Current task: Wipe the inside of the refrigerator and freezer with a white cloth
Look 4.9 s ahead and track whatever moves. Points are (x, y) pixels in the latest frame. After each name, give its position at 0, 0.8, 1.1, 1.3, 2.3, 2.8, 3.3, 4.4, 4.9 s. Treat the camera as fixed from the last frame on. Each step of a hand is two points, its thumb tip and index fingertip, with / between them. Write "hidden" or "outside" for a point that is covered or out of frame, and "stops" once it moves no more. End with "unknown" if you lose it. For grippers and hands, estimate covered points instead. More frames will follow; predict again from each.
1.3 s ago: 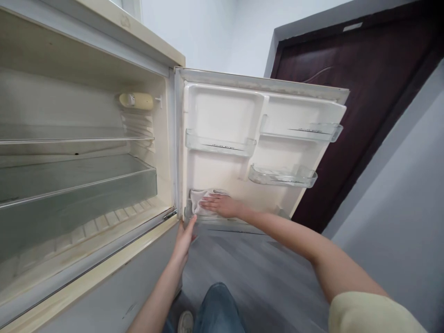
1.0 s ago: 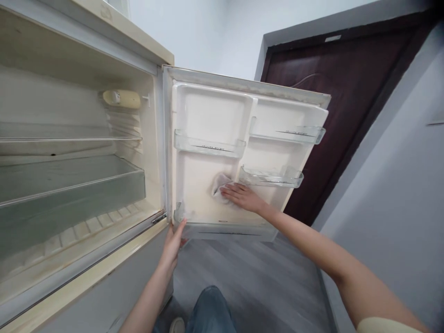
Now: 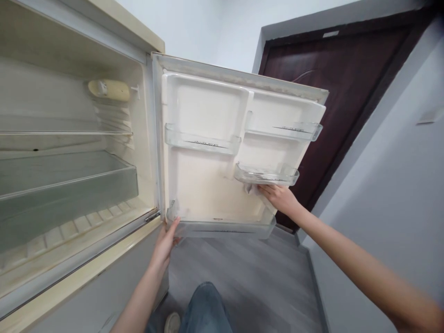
white cloth: (253, 189) (251, 194) (227, 195) (214, 193) (186, 174) (184, 166) (200, 167) (180, 183) (179, 203)
right hand: (264, 194)/(256, 190) (261, 199)/(252, 197) (243, 203)/(229, 198) (225, 204)/(213, 198) (190, 192)/(183, 180) (182, 183)/(178, 168) (201, 182)/(197, 166) (184, 191)/(174, 181) (184, 200)/(176, 192)

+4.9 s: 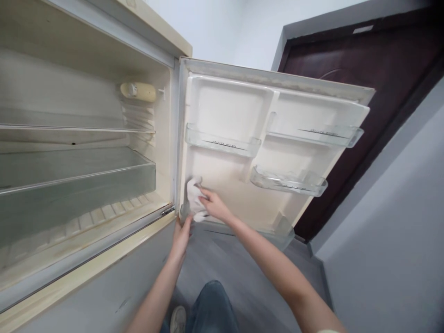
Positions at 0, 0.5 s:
white cloth: (196, 199) (189, 216)
right hand: (200, 196)/(193, 189) (192, 220)/(191, 216)

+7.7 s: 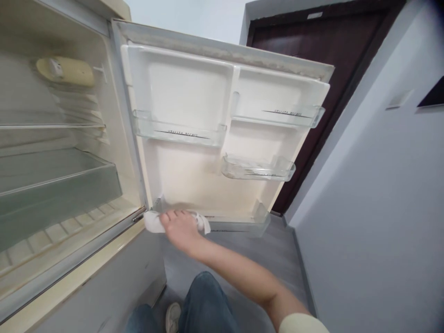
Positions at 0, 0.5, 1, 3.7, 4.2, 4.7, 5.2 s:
white cloth: (170, 221) (164, 224) (223, 218) (246, 224) (203, 229) (158, 234) (255, 214)
right hand: (164, 223)/(164, 221) (159, 235)/(153, 218) (225, 227)/(216, 214) (229, 230)/(245, 221) unknown

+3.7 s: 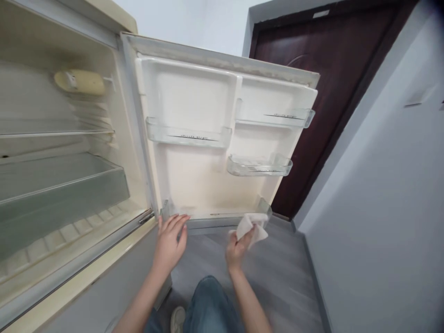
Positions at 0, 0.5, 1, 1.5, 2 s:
white cloth: (250, 228) (207, 232) (162, 236) (261, 218) (254, 224)

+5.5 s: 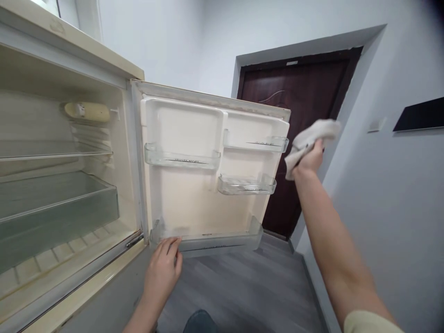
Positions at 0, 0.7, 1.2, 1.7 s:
white cloth: (309, 142) (288, 160) (265, 223) (303, 179)
white refrigerator door: (212, 168) (211, 163) (208, 160) (216, 167)
right hand: (318, 149)/(304, 146) (288, 163)/(278, 162) (264, 218)/(259, 216) (310, 179)/(300, 178)

